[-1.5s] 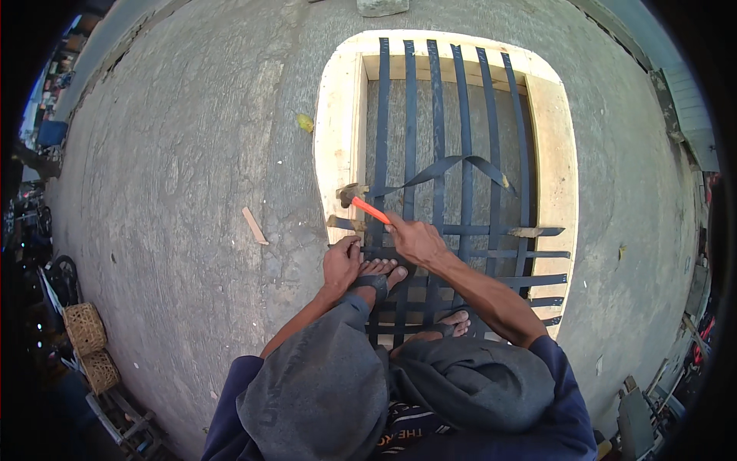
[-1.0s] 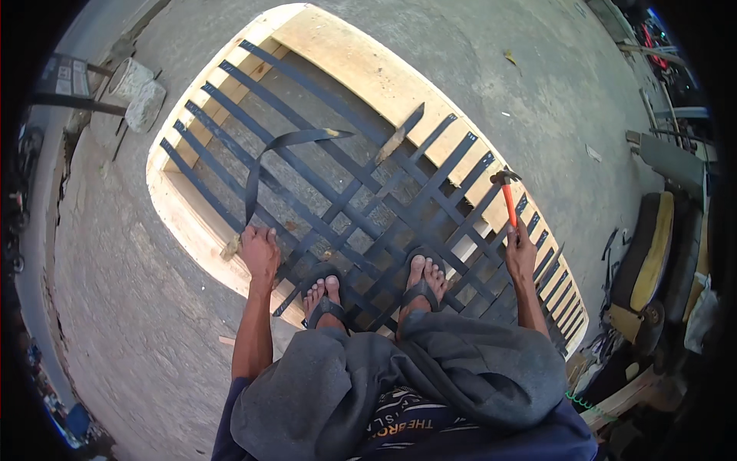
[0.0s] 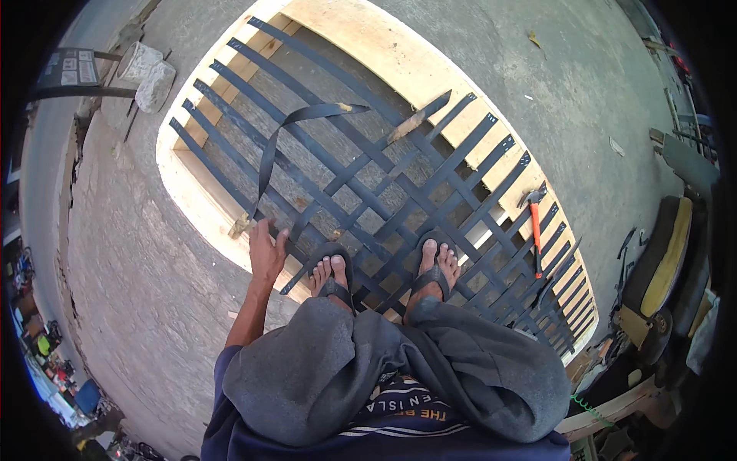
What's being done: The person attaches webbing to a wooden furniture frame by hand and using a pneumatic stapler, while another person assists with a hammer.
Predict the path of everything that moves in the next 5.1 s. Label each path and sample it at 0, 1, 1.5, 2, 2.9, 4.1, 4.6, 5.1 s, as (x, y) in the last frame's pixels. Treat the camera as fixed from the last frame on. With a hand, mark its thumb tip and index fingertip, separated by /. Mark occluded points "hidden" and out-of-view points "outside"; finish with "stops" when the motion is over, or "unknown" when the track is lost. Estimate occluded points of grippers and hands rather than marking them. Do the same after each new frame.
blue pneumatic stapler with green hose: (450, 322) (264, 262) (267, 265) (273, 259) (280, 255) outside outside outside
left hand: (284, 235)/(272, 222) (269, 318)/(268, 315) (264, 306)/(265, 301) (265, 304)/(266, 299) (261, 297)/(262, 292) (405, 447)/(401, 440) outside outside
right hand: (428, 245)/(443, 242) (274, 267)/(282, 253) (279, 269)/(284, 257) (279, 266)/(287, 254) (288, 261)/(300, 255) outside unknown

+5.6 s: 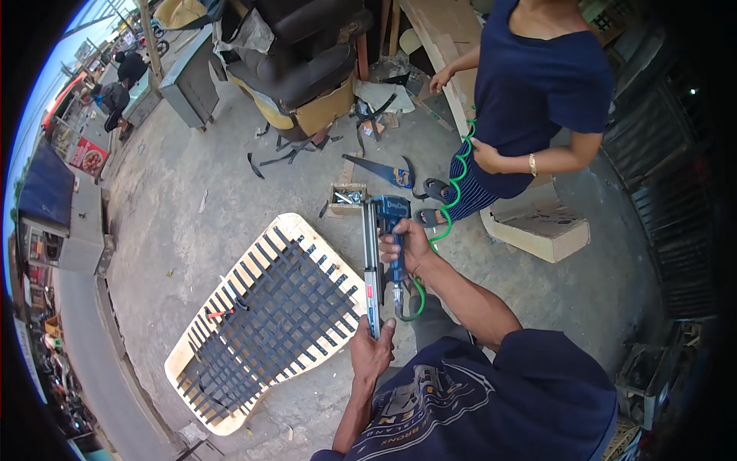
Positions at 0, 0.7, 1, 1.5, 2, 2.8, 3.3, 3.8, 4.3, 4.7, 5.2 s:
blue pneumatic stapler with green hose: (385, 236) (354, 266) (372, 267) (386, 244) (371, 241) (375, 224) (396, 202) (451, 164) (457, 215) (408, 301) (373, 306)
strip of metal staples: hidden hidden hidden (352, 199) (356, 205) (369, 190) hidden hidden hidden hidden hidden
left hand: (391, 317)/(382, 327) (376, 284)/(382, 286) (395, 279)/(398, 285) (402, 249)/(404, 259) (387, 254)/(385, 263) (391, 263)/(378, 269) (412, 260)/(398, 269) (398, 175)/(388, 169) (419, 397)/(423, 394) (424, 404)/(424, 400) (400, 418)/(400, 413)
right hand: (394, 225)/(383, 230) (376, 224)/(381, 230) (355, 206)/(357, 206) (351, 195)/(355, 192) (355, 202)/(351, 194) (371, 187)/(363, 166) (412, 165)/(409, 169) (466, 144)/(441, 151) (457, 224)/(461, 221) (412, 302)/(415, 297) (383, 310)/(389, 304)

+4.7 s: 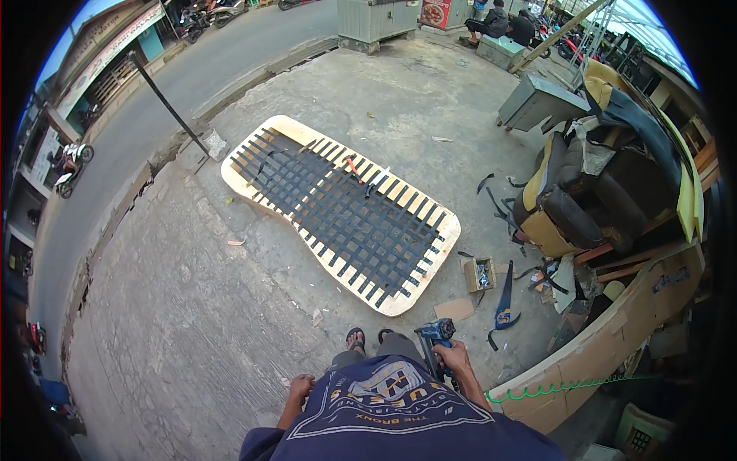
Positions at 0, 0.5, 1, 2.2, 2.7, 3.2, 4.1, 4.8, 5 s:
blue pneumatic stapler with green hose: (436, 339) (430, 310) (423, 308) (393, 273) (377, 266) (375, 266) (376, 266) (380, 257) (382, 256)
left hand: (309, 373)/(311, 373) (282, 351)/(286, 352) (282, 299)/(284, 302) (297, 230)/(294, 233) (344, 268)/(341, 272) (342, 267)/(339, 270) (342, 269)/(340, 271) (338, 266)/(336, 267) (326, 265)/(325, 266)
right hand: (437, 342)/(440, 344) (429, 319)/(434, 323) (423, 312)/(430, 315) (392, 278)/(393, 280) (375, 272)/(380, 276) (373, 271)/(379, 276) (373, 270)/(378, 274) (380, 263)/(385, 266) (383, 261)/(388, 264)

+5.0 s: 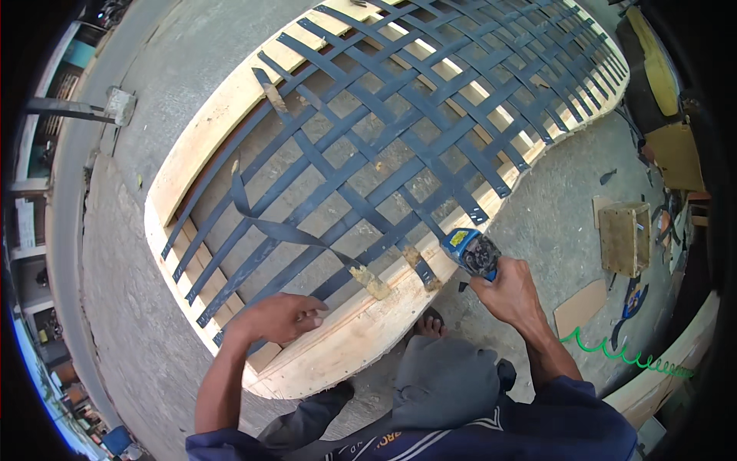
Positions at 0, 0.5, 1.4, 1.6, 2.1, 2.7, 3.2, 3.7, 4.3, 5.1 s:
blue pneumatic stapler with green hose: (472, 254) (473, 235) (596, 415) (332, 317) (344, 248) (452, 264) (394, 279) (391, 227) (384, 243) (407, 225)
black webbing strap with pointed tip: (330, 175) (330, 175) (330, 175) (330, 175) (330, 175) (330, 175) (322, 166) (303, 149) stops
left hand: (318, 313)/(318, 304) (133, 280)/(134, 279) unknown
right hand: (479, 275)/(492, 275) (483, 256)/(487, 248) outside/(586, 460) (307, 404)/(420, 389) (344, 280)/(367, 258) (439, 303)/(449, 280) (394, 304)/(415, 280) (389, 253)/(410, 238) (381, 267)/(401, 250) (416, 245)/(430, 243)

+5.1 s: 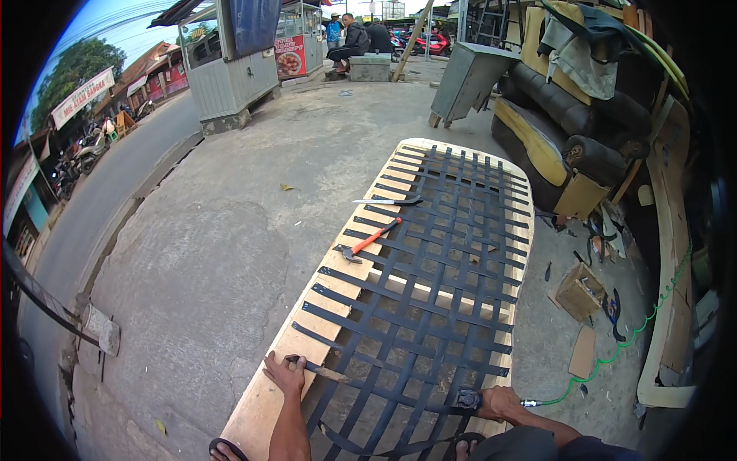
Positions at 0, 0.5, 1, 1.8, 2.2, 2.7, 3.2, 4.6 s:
blue pneumatic stapler with green hose: (468, 400) (470, 402) (471, 401) (472, 401) (474, 406) (473, 406) (470, 410) (479, 409)
left hand: (304, 358)/(276, 350) (303, 356)/(291, 357) (305, 356)/(289, 355) (303, 355)/(294, 357) stops

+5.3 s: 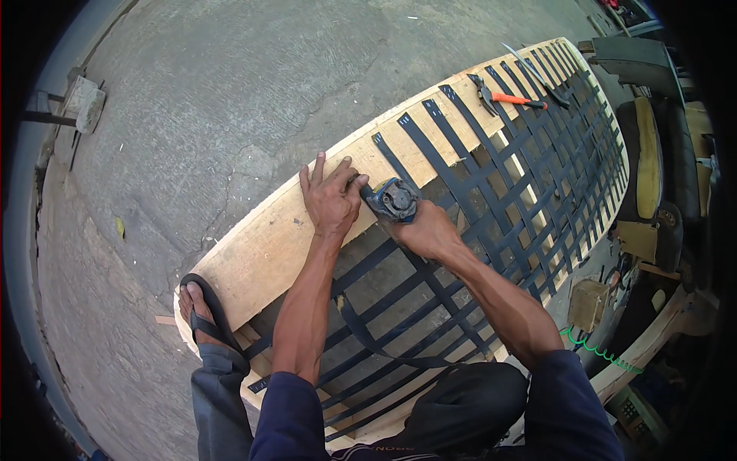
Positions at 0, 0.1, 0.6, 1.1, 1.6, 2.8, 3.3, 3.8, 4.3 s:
blue pneumatic stapler with green hose: (394, 202) (394, 202) (390, 192) (383, 170) (466, 201) (454, 191) (454, 207) (448, 208) (444, 211)
black webbing strap with yellowish ends: (378, 349) (378, 349) (378, 349) (378, 349) (378, 349) (378, 349) (368, 330) (377, 329) (369, 269)
left hand: (365, 173)/(354, 166) (364, 170)/(355, 164) (357, 167)/(349, 157) (306, 163)/(306, 148) (327, 154)/(321, 143) (348, 257)/(332, 240) (325, 243)/(329, 260) (320, 248)/(322, 244) (287, 152)/(285, 149)
right hand: (397, 221)/(406, 219) (397, 220)/(407, 219) (392, 210)/(404, 209) (386, 194)/(401, 194) (473, 216)/(474, 202) (473, 216)/(468, 203) (465, 226)/(464, 217) (461, 229)/(460, 218) (457, 226)/(460, 211)

